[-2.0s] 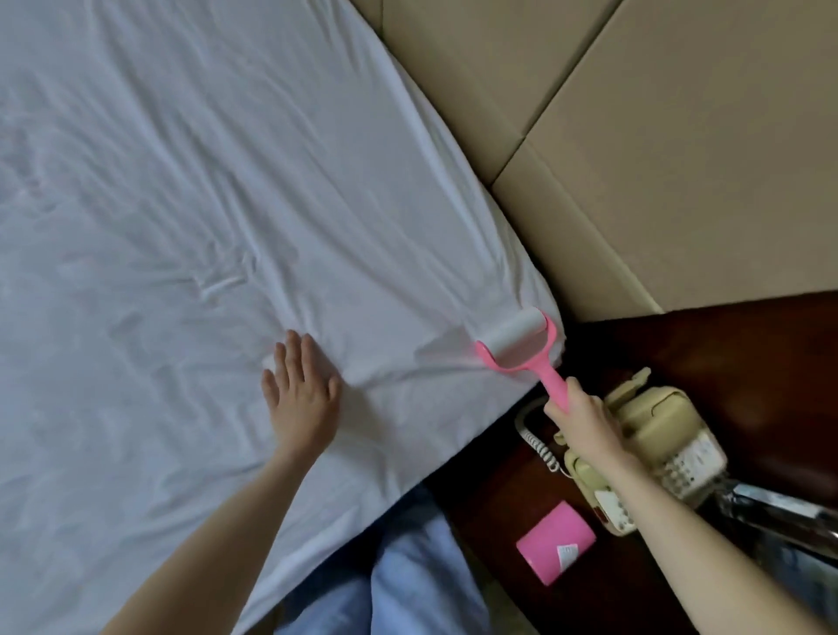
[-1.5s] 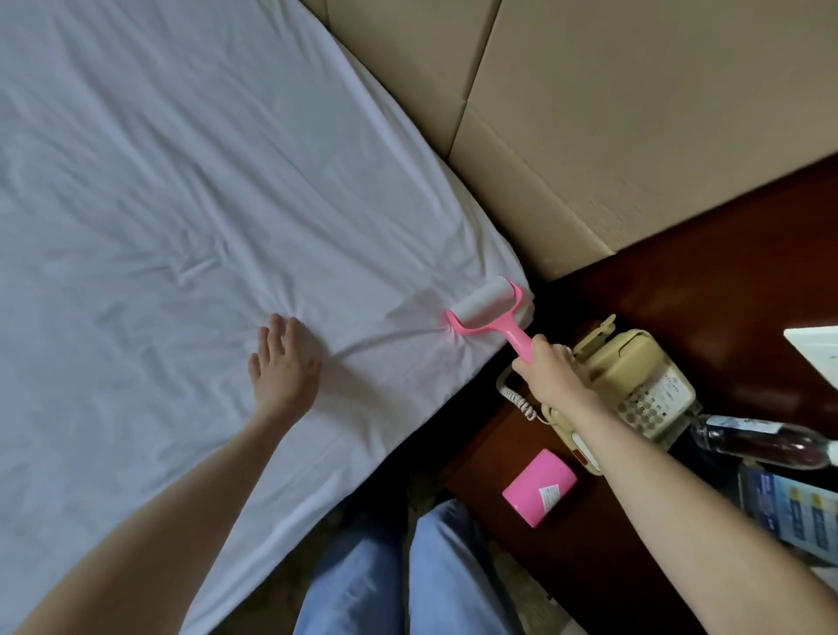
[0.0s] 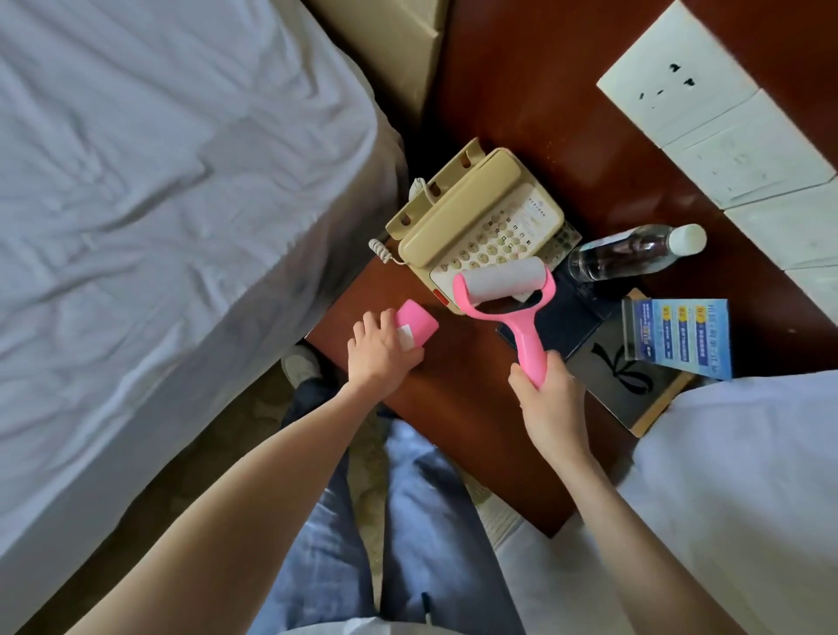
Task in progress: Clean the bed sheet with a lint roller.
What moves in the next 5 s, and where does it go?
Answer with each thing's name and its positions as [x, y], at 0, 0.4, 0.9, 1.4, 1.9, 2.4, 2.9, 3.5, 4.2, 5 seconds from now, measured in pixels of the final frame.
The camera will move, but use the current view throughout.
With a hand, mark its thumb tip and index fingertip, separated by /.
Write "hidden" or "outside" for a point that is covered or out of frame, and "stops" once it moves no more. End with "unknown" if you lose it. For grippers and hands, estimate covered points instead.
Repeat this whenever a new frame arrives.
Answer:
pink lint roller: [509, 301] [391, 101] hidden hidden hidden hidden hidden hidden hidden hidden
pink lint roller cover: [414, 325] [272, 254] hidden hidden hidden hidden hidden hidden hidden hidden
left hand: [419, 347]/[388, 310] [297, 241]/[281, 231] unknown
right hand: [514, 366]/[526, 373] [466, 253]/[498, 261] unknown

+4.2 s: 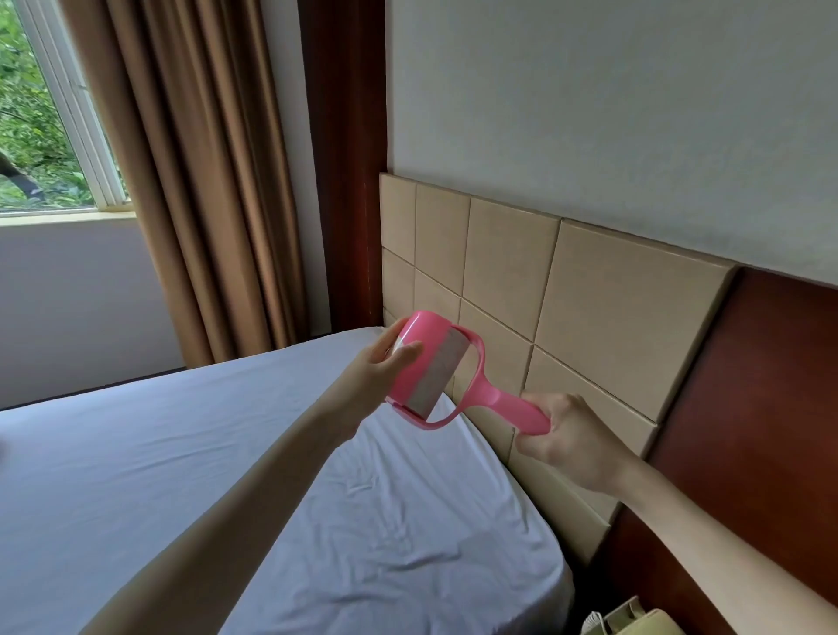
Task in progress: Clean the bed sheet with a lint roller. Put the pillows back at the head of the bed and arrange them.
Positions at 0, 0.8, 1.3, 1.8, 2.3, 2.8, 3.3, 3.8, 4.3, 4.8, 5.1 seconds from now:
pink lint roller: [458, 384] [495, 478] outside outside outside outside hidden hidden hidden hidden hidden
pink lint roller cover: [418, 357] [457, 463] outside outside outside outside hidden hidden hidden hidden hidden
left hand: [423, 338]/[426, 316] [447, 449]/[467, 459] outside/[466, 631] outside outside [428, 535]/[433, 518] [225, 540]/[235, 516] outside outside outside outside
right hand: [523, 442]/[542, 436] [549, 536]/[567, 528] outside outside outside [567, 522]/[561, 504] [413, 456]/[405, 436] [105, 505]/[118, 467] outside outside outside

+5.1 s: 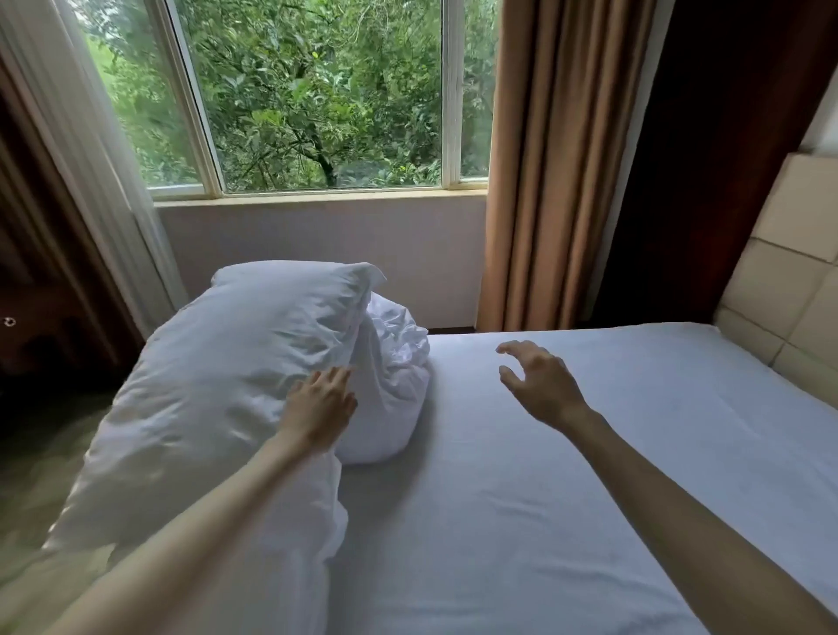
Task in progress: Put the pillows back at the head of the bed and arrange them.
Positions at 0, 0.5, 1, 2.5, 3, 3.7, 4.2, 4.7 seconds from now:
white pillow: [229, 393] [229, 393] [229, 393] [233, 386] [194, 435] [272, 617] outside outside
left hand: [353, 392]/[349, 374] [225, 382]/[228, 354] [182, 362]/[181, 336] [178, 334]/[176, 323] [134, 363]/[138, 352] [223, 479]/[224, 455] [351, 550]/[366, 537] [563, 505]/[554, 478]
right hand: [505, 366]/[500, 351] [381, 361]/[387, 340] [315, 341]/[324, 322] [273, 332]/[300, 326] [250, 390]/[285, 380] [355, 550]/[398, 532] outside [748, 595]/[772, 586]

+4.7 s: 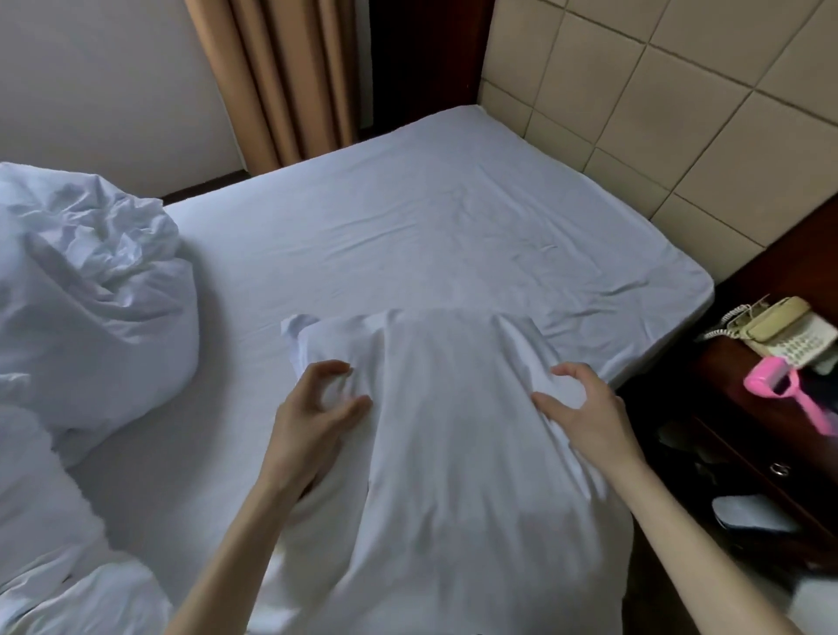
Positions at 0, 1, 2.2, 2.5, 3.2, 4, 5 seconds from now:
white pillow: [452, 484] [700, 319] [668, 218] [655, 223] [639, 195] [637, 219] [622, 231]
left hand: [369, 399]/[352, 373] [652, 269]/[633, 243] [651, 214]/[617, 212] [611, 208]/[571, 213] [585, 183]/[561, 174] [634, 255]/[611, 243] [644, 271]/[613, 262]
right hand: [536, 393]/[551, 374] [734, 272]/[737, 251] [691, 190]/[684, 180] [660, 182]/[659, 177] [640, 151]/[649, 148] [695, 228]/[693, 213] [686, 250]/[690, 245]

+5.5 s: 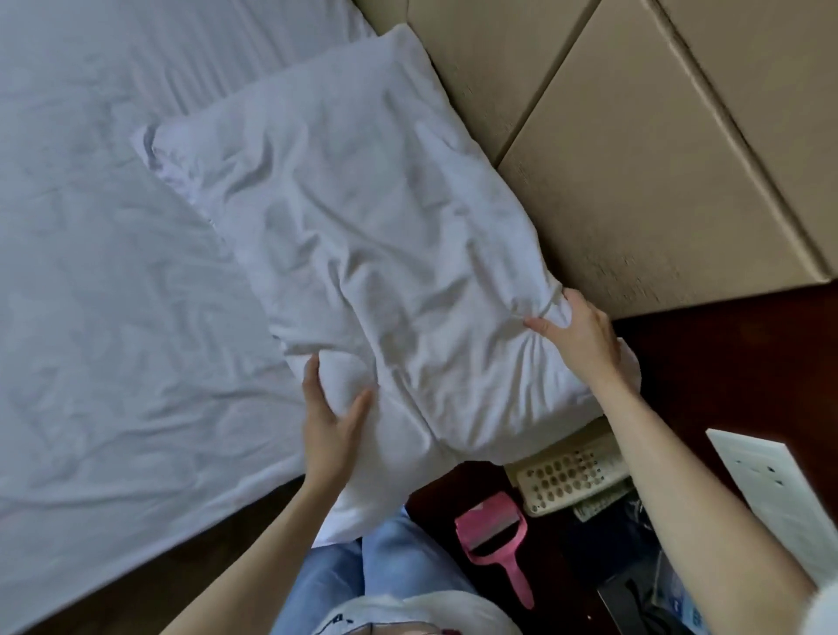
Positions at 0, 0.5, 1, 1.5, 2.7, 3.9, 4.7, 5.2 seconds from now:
white pillow: [399, 281] [463, 231] stops
left hand: [367, 389]/[316, 354] [294, 397]/[257, 363] outside outside unknown
right hand: [527, 318]/[554, 304] [456, 336]/[466, 292] [155, 335]/[162, 271] outside unknown

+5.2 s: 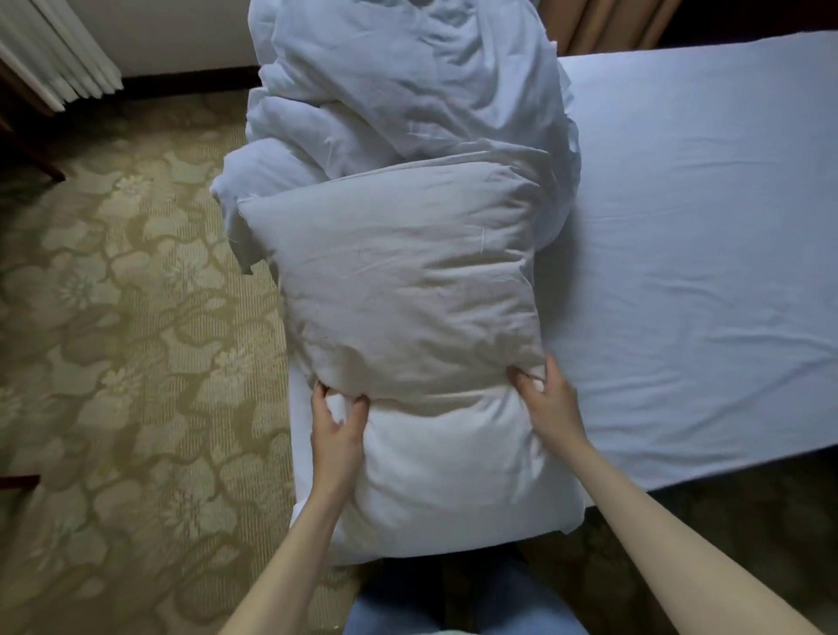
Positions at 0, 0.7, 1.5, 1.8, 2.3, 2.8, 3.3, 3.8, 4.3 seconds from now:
white pillow: [426, 373] [523, 469] [768, 503] [827, 465] outside outside outside outside outside
left hand: [367, 395]/[331, 370] [484, 475]/[447, 434] [809, 494]/[774, 466] outside/[813, 410] outside outside outside outside outside
right hand: [513, 370]/[521, 357] [673, 474]/[682, 463] outside outside outside outside outside outside outside

